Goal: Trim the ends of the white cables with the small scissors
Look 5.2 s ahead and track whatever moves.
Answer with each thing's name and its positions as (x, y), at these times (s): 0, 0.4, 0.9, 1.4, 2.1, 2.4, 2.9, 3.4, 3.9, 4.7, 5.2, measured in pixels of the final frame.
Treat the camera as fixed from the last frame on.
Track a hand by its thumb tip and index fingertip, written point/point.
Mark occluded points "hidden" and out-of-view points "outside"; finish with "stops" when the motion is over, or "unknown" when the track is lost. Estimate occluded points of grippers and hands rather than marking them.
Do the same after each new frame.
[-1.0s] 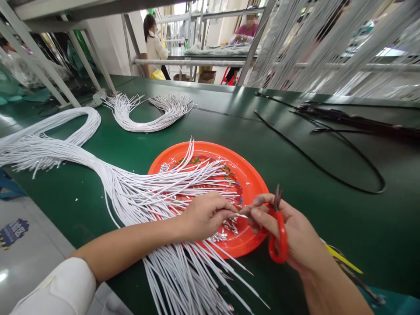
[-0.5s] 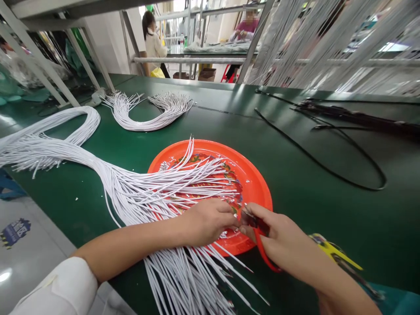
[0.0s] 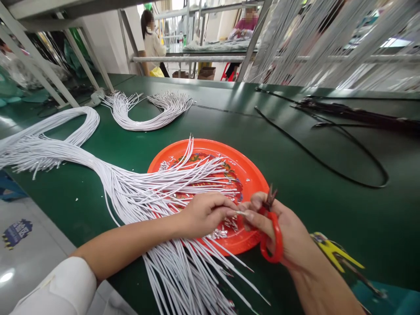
small red-handled scissors: (270, 222) (268, 218) (263, 215) (247, 222) (267, 212) (264, 210) (263, 207) (259, 205) (258, 206) (260, 214) (260, 213)
thin white cable: (238, 213) (234, 201) (233, 200) (229, 206) (229, 196) hidden hidden hidden hidden hidden hidden
thin white cable: hidden hidden hidden hidden hidden hidden hidden (207, 244) (229, 194) (231, 199) (233, 202)
left hand: (233, 212)/(238, 216) (233, 201)/(231, 207) (234, 200)/(232, 206) (225, 201)/(225, 209) (229, 199)/(231, 203) (218, 220)/(223, 222) (208, 238)/(207, 246) (214, 249)/(216, 246) (222, 199)/(223, 200) (224, 202)/(234, 204) (229, 205)/(232, 209)
right hand: (244, 214)/(256, 210) (241, 204)/(258, 200) (239, 199)/(258, 210) (231, 207)/(243, 221) (248, 196)/(254, 191) (247, 194)/(256, 192) (246, 194)/(254, 191) (245, 193)/(253, 190) (246, 193)/(251, 191) (239, 199)/(249, 199) (239, 197)/(249, 197)

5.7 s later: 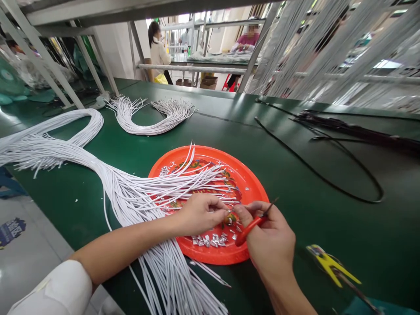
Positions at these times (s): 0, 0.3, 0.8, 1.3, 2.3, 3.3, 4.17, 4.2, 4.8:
small red-handled scissors: (256, 222) (258, 221) (241, 233) (235, 235) (255, 222) (264, 229) (257, 221) (257, 221) (256, 214)
thin white cable: (230, 209) (231, 209) (230, 202) (230, 209) (226, 212) (235, 219) (228, 199) (228, 199) hidden
left hand: (225, 213)/(228, 217) (227, 212)/(228, 216) (227, 203)/(229, 206) (228, 210)/(232, 216) (221, 213)/(224, 219) (231, 216)/(236, 219) (225, 200)/(227, 197) (224, 200)/(228, 196) (230, 306)/(229, 306)
right hand: (237, 206)/(247, 208) (238, 204)/(247, 206) (224, 216)/(230, 218) (221, 219)/(224, 223) (245, 225)/(230, 213) (239, 220)/(248, 216) (236, 207)/(246, 207) (235, 206)/(246, 207) (242, 203)/(248, 200)

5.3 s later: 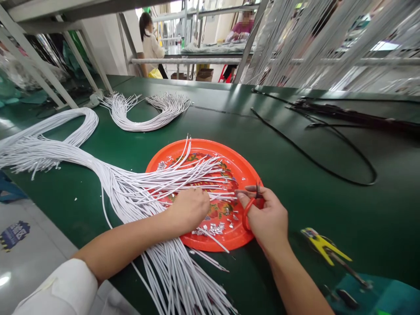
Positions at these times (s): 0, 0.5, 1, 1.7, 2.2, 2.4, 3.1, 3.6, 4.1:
small red-handled scissors: (252, 203) (260, 211) (249, 216) (246, 216) (254, 214) (249, 215) (252, 212) (248, 213) (233, 222)
thin white cable: (211, 197) (228, 196) (227, 202) (226, 202) (226, 201) (225, 201) (227, 201) (226, 197) (224, 196)
left hand: (203, 204)/(202, 204) (224, 198)/(228, 201) (225, 208)/(233, 207) (224, 205)/(223, 207) (221, 202)/(224, 204) (220, 202)/(222, 205) (222, 203)/(224, 206) (222, 200)/(221, 201) (227, 198)/(222, 197)
right hand: (237, 194)/(244, 190) (239, 196)/(248, 194) (232, 202)/(241, 203) (230, 204)/(238, 207) (233, 200)/(246, 200) (230, 201)/(239, 201) (231, 199)/(243, 198) (229, 199)/(238, 200) (219, 208)/(220, 207)

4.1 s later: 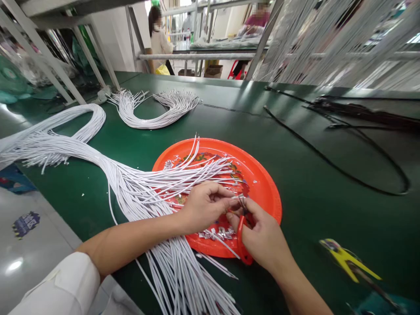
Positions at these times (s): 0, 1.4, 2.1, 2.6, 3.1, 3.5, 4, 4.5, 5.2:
small red-handled scissors: (244, 227) (265, 220) (257, 218) (260, 220) (265, 219) (263, 220) (263, 220) (261, 220) (258, 219)
left hand: (239, 202)/(233, 199) (235, 205)/(230, 206) (238, 209)/(232, 210) (235, 206)/(231, 207) stops
right hand: (230, 212)/(230, 210) (242, 204)/(252, 202) (246, 211)/(245, 205) (242, 206)/(252, 207) (241, 204)/(253, 203) (244, 204)/(251, 203) (247, 206)/(251, 205) (245, 206)/(251, 204) (243, 207)/(249, 203)

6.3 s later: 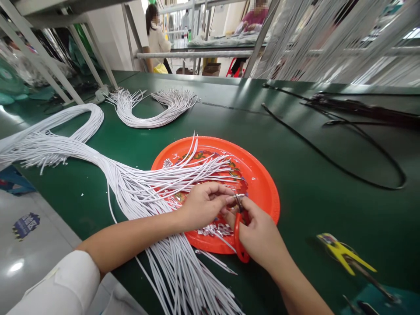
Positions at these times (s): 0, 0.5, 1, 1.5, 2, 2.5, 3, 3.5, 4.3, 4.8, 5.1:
small red-handled scissors: (240, 225) (240, 225) (241, 225) (241, 225) (259, 215) (259, 217) (256, 214) (267, 213) (271, 208) (260, 202) (268, 208)
thin white cable: hidden hidden hidden hidden hidden hidden hidden hidden hidden (230, 275) (237, 199)
left hand: (234, 198)/(234, 198) (234, 202)/(234, 200) (238, 205)/(234, 202) (238, 205)/(233, 203) (237, 201)/(231, 200) (234, 204)/(234, 203) (231, 204)/(234, 209) (234, 205)/(234, 206) (230, 257)/(231, 256) (232, 281)/(231, 277) (233, 204)/(235, 201)
right hand: (223, 211)/(228, 212) (227, 210)/(229, 212) (227, 212)/(226, 209) (228, 211)/(226, 209) (237, 202)/(247, 194) (241, 203)/(249, 203) (244, 206)/(246, 202) (248, 198)/(253, 194) (256, 194)/(260, 191) (248, 199)/(252, 194) (255, 200)/(256, 195)

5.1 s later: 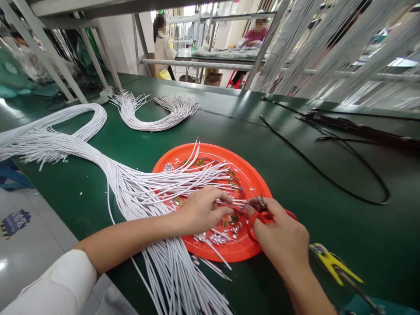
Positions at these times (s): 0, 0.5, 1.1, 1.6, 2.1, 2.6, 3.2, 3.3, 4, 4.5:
small red-handled scissors: (264, 216) (266, 228) (275, 224) (264, 225) (265, 225) (266, 225) (260, 225) (263, 223) (242, 233) (241, 234)
left hand: (231, 210)/(233, 207) (233, 213)/(247, 207) (235, 208)/(234, 214) (233, 210)/(235, 215) (235, 207)/(233, 213) (235, 208)/(236, 214) (232, 211)/(236, 217) (232, 210)/(235, 216) (233, 209)/(237, 213) (234, 212)/(236, 217)
right hand: (252, 208)/(252, 203) (245, 212)/(249, 207) (245, 206)/(257, 205) (243, 210)/(252, 211) (241, 208)/(250, 206) (243, 208)/(256, 211) (241, 209)/(251, 211) (243, 207)/(253, 210) (229, 221)/(229, 219) (229, 220)/(231, 221)

